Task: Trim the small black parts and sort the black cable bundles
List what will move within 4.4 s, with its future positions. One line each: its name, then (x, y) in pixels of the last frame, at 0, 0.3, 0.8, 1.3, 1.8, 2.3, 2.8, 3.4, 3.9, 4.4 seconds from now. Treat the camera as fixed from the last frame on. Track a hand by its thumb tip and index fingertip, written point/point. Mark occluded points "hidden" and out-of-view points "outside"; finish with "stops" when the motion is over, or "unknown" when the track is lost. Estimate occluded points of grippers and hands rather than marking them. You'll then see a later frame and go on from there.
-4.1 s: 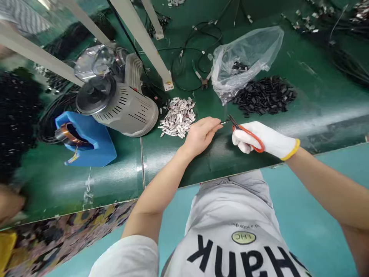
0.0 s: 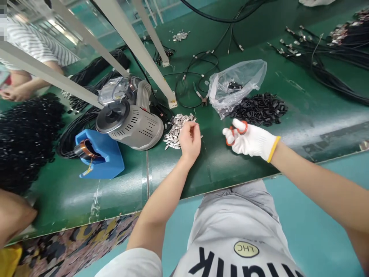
red-handled scissors: (235, 132) (248, 122) (250, 122) (252, 122) (260, 117) (257, 118) (251, 116) (257, 112) (250, 121) (243, 125)
small black connector: hidden hidden hidden (244, 84) (250, 70) (229, 123) (226, 120) (227, 118) (226, 126) (226, 130)
left hand: (199, 127)/(201, 128) (219, 140)/(218, 140) (230, 101)/(234, 100) (242, 83)/(245, 84) (248, 74)/(251, 74) (229, 126)/(231, 124) (228, 123)/(228, 121) (227, 121)/(225, 119) (227, 126)/(225, 125) (222, 130)/(224, 131)
right hand: (234, 124)/(231, 129) (247, 115)/(239, 125) (248, 117)/(240, 131) (249, 116)/(238, 132) (258, 114)/(246, 132) (254, 115)/(244, 130) (246, 115)/(234, 116) (251, 108)/(239, 106) (242, 121)/(233, 118) (235, 128)/(232, 122)

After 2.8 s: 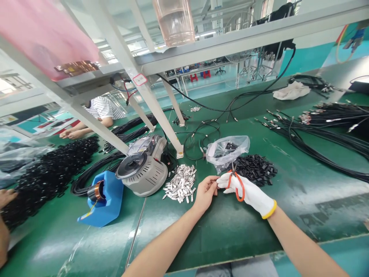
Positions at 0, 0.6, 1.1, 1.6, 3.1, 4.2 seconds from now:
red-handled scissors: (236, 181) (240, 178) (236, 184) (231, 186) (231, 197) (229, 195)
small black connector: (217, 180) (219, 178) (219, 185) (219, 188) (215, 190) (219, 192)
left hand: (219, 182)/(220, 180) (218, 181)/(218, 178) (219, 185)/(218, 183) (215, 188)/(217, 189) (214, 189)/(215, 190) (217, 195)/(218, 192)
right hand: (230, 179)/(223, 178) (234, 175)/(227, 170) (228, 184)/(224, 179) (224, 189)/(224, 182) (227, 204)/(240, 199) (221, 198)/(224, 195)

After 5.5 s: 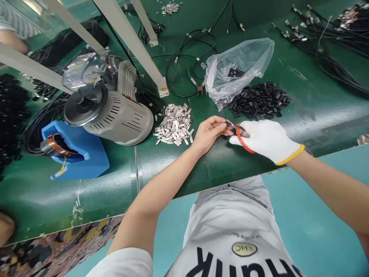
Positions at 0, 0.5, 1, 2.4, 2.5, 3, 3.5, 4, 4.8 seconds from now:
small black connector: (228, 125) (228, 125) (228, 125) (232, 128) (233, 127) (233, 128) (233, 129) (235, 129) (235, 132)
left hand: (228, 124)/(226, 124) (229, 125)/(227, 124) (229, 124)/(226, 126) (235, 129)/(230, 129) (235, 129)/(230, 130) (236, 130)/(230, 130) (237, 131)/(230, 131) (238, 133)/(234, 131) (236, 130)/(233, 136)
right hand: (231, 140)/(243, 131) (233, 141)/(244, 131) (232, 140)/(246, 132) (233, 140)/(249, 137) (232, 140)/(249, 136) (231, 140)/(248, 137) (231, 140)/(248, 137) (236, 141)/(250, 141) (243, 135)/(250, 133)

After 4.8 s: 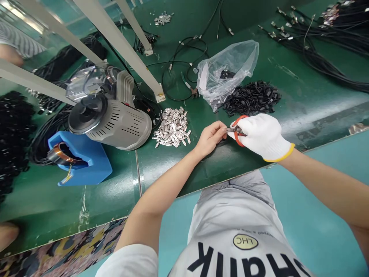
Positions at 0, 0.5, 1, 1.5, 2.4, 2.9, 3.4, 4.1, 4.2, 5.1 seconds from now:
red-handled scissors: (237, 131) (243, 133) (242, 134) (242, 134) (240, 135) (243, 136) (239, 135) stops
right hand: (236, 132)/(242, 130) (237, 140)/(249, 130) (237, 141)/(248, 130) (237, 141)/(252, 132) (233, 143)/(252, 136) (234, 143)/(252, 136) (230, 142)/(249, 135) (231, 141)/(247, 137) (229, 142)/(246, 135) (230, 140)/(241, 138)

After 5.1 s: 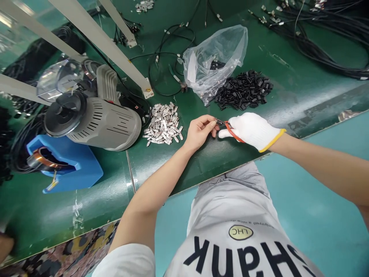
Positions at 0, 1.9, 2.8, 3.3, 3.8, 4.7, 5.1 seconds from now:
red-handled scissors: (229, 129) (237, 128) (243, 119) (246, 117) (242, 123) (230, 129) (229, 129)
small black connector: (219, 122) (224, 121) (231, 111) (234, 109) (228, 123) (211, 126) (212, 126)
left hand: (218, 121)/(218, 124) (137, 94)/(140, 96) (205, 105)/(208, 107) (223, 103)/(227, 104) (229, 126)/(227, 124) (211, 124)/(207, 122) (211, 125)/(209, 123)
right hand: (222, 134)/(234, 131) (223, 129)/(227, 128) (230, 118)/(234, 120) (232, 117)/(235, 117) (229, 130)/(235, 132) (226, 137)/(239, 127) (225, 135)/(239, 126)

